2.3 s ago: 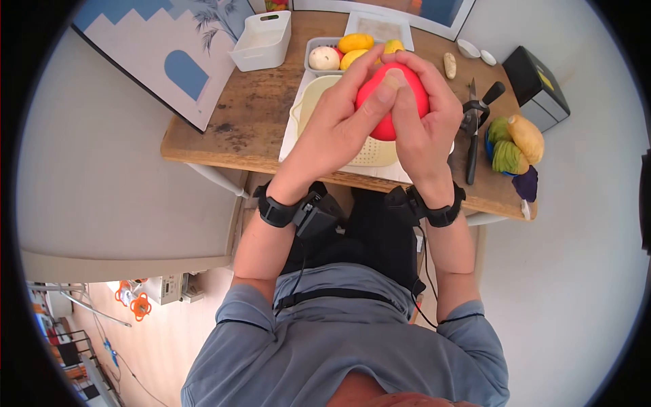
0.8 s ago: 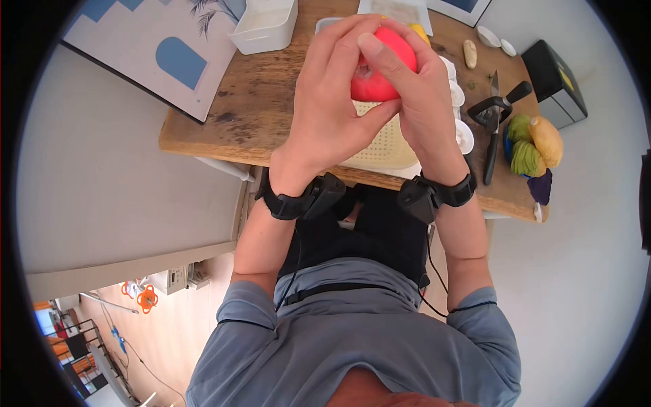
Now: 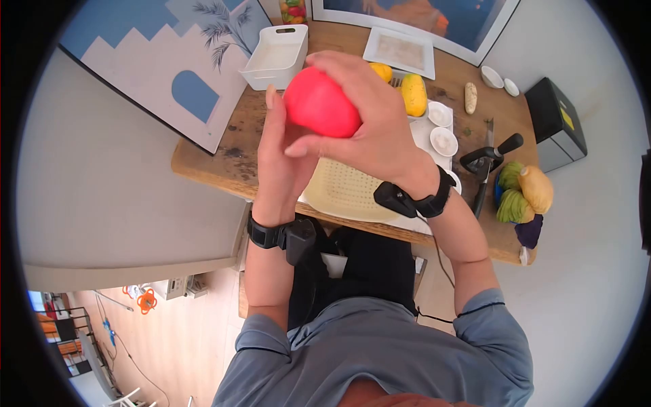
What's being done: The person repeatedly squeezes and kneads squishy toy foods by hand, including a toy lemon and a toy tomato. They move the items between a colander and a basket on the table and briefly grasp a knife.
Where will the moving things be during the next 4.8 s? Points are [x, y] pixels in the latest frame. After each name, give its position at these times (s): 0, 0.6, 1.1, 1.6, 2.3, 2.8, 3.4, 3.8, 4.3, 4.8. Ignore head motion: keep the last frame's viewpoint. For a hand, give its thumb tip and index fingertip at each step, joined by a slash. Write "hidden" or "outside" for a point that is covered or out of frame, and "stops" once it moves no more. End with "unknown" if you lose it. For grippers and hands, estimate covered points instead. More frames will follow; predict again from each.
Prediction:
red squishy toy tomato: [322, 102] [303, 79] [361, 115] [345, 167] [329, 199] [348, 220] [344, 207] [350, 226] [335, 219] [327, 245]
left hand: [259, 91]/[306, 75] [307, 96]/[299, 45] [350, 132]/[356, 76] [304, 132]/[344, 126] [282, 170]/[330, 152] [349, 228]/[359, 197] [327, 169]/[353, 171] [358, 228]/[353, 208] [321, 183]/[348, 195] [323, 233]/[328, 195]
right hand: [298, 137]/[318, 61] [304, 65]/[322, 45] [361, 104]/[383, 89] [319, 209]/[338, 168] [312, 219]/[336, 189] [379, 181]/[355, 162] [335, 222]/[341, 204] [369, 195]/[347, 181] [322, 246]/[318, 243] [345, 229]/[342, 204]

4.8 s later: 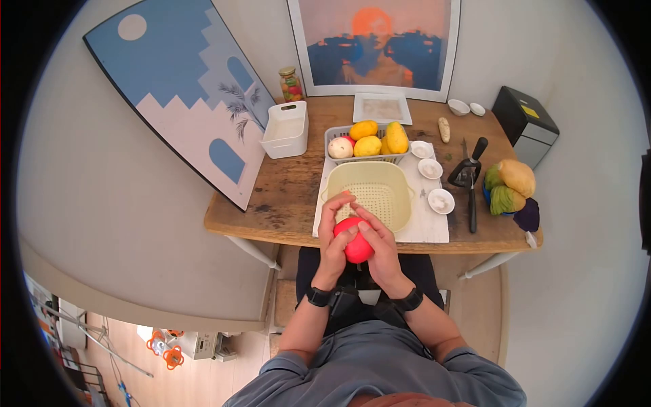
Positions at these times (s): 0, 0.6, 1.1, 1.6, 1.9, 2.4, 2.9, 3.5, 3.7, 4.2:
red squishy toy tomato: [355, 239] [384, 227] [382, 249] [373, 215] [371, 227] [367, 236] [369, 238] [378, 231] [371, 237] [368, 248]
left hand: [351, 227]/[349, 201] [368, 220]/[380, 209] [393, 228]/[390, 204] [359, 202]/[373, 190] [371, 220]/[372, 197] [344, 205]/[363, 196] [355, 218]/[374, 206] [361, 213]/[378, 203] [353, 214]/[378, 209] [352, 221]/[378, 219]
right hand: [366, 223]/[360, 209] [374, 240]/[397, 208] [386, 247]/[386, 225] [373, 235]/[380, 226] [382, 219]/[384, 202] [361, 240]/[374, 223] [356, 244]/[373, 217] [360, 240]/[374, 223] [365, 247]/[370, 238] [353, 255]/[380, 223]

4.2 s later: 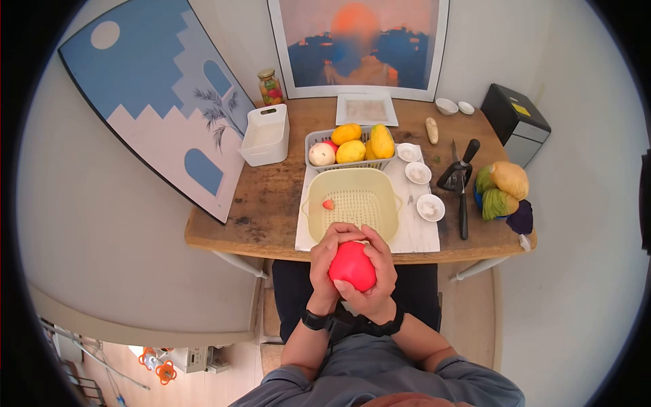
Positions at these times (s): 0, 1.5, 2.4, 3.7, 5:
red squishy toy tomato: [352, 267] [359, 251] [353, 238] [315, 134] [324, 150]
pale yellow plastic colander: [352, 203] [352, 203] [352, 203] [352, 203] [262, 127]
gray basket of toy foods: [350, 150] [350, 150] [350, 150] [350, 150] [356, 174]
left hand: [333, 243]/[362, 237] [340, 232]/[363, 230] [341, 231]/[347, 217] [294, 241]/[291, 238] [232, 160]/[237, 151]
right hand: [335, 279]/[363, 244] [344, 276]/[358, 256] [348, 238]/[350, 216] [327, 120]/[338, 110] [393, 181]/[393, 182]

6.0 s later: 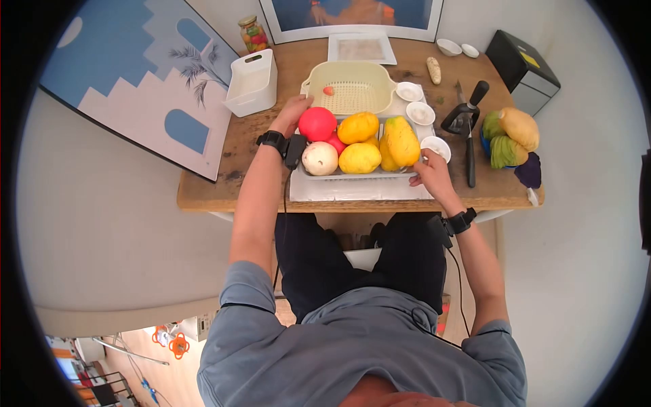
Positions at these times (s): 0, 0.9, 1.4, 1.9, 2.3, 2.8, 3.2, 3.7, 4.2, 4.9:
red squishy toy tomato: [317, 124] [305, 108] [313, 144] [318, 117] [303, 111] [266, 100] [234, 109] [201, 106] [193, 107] [191, 110]
pale yellow plastic colander: [349, 90] [346, 91] [346, 91] [346, 91] [346, 91] [346, 91] [347, 89] [347, 95] [339, 184] [333, 114]
gray basket of toy foods: [359, 151] [353, 139] [355, 170] [357, 143] [346, 137] [315, 124] [286, 122] [254, 113] [249, 109] [246, 111]
left hand: [313, 96]/[319, 100] [284, 94]/[305, 94] [296, 132]/[313, 132] [303, 103]/[317, 108] [270, 112]/[294, 115] [248, 124]/[263, 116] [221, 134]/[235, 126] [191, 132]/[202, 123] [185, 129]/[197, 120] [185, 134]/[197, 123]
right hand: [415, 164]/[413, 155] [420, 152]/[415, 144] [413, 182]/[410, 171] [411, 152]/[412, 142] [406, 144]/[405, 136] [381, 119]/[377, 113] [361, 96]/[370, 86] [371, 128]/[377, 125] [387, 223]/[392, 221] [361, 147]/[359, 144]

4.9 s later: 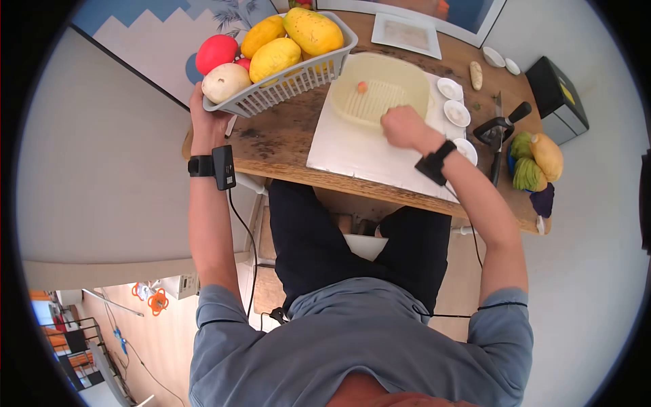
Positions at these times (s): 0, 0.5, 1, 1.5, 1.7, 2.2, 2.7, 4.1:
red squishy toy tomato: [218, 55] [219, 54] [221, 58] [221, 61] [221, 62] [220, 62] [218, 60] [231, 80]
pale yellow plastic colander: [380, 92] [398, 94] [400, 118] [418, 57] [405, 87] [395, 103] [386, 87] [396, 94]
gray basket of toy foods: [279, 67] [281, 66] [282, 70] [280, 74] [281, 74] [280, 74] [279, 68] [278, 95]
left hand: [205, 79]/[222, 70] [207, 79]/[223, 68] [206, 81]/[223, 73] [209, 86]/[222, 79] [208, 86]/[221, 79] [210, 86]/[223, 77] [208, 84]/[223, 74] [219, 102]/[227, 102]
right hand: [393, 132]/[392, 129] [415, 143]/[419, 145] [415, 172]/[416, 170] [422, 99]/[424, 100] [418, 138]/[424, 139] [415, 154]/[415, 152] [404, 136]/[406, 137] [407, 142]/[409, 144]

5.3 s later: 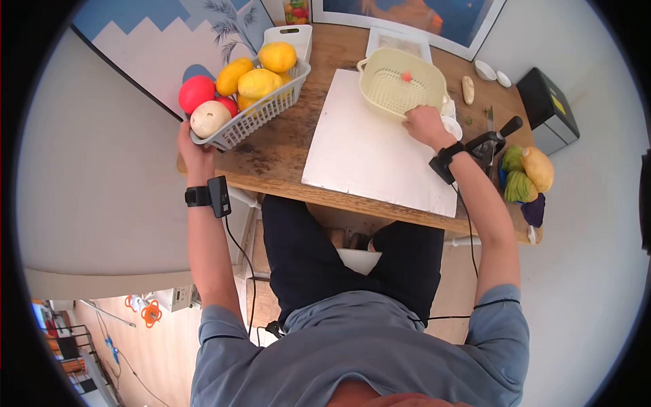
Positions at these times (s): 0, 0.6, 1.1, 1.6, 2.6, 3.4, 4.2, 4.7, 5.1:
red squishy toy tomato: [197, 94] [207, 93] [206, 96] [206, 98] [242, 74] [338, 119] stops
pale yellow plastic colander: [402, 85] [380, 114] stops
gray basket of toy foods: [251, 100] [261, 103] [260, 104] [260, 107] [308, 97] [372, 155] [373, 157] [380, 159] [380, 159]
left hand: [187, 121]/[195, 114] [194, 119]/[203, 113] [195, 123]/[201, 120] [194, 125]/[202, 121] [223, 105]/[234, 102] [311, 139]/[319, 137] [319, 130]/[327, 128] [333, 111]/[318, 98] [379, 135]/[366, 112]
right hand: [408, 123]/[412, 123] [370, 161]/[378, 153] [336, 208]/[351, 178] [339, 215]/[352, 184] [399, 163]/[407, 147] [443, 127]/[440, 134] [485, 168]/[493, 167] [483, 173]/[489, 176] [483, 170]/[489, 173]

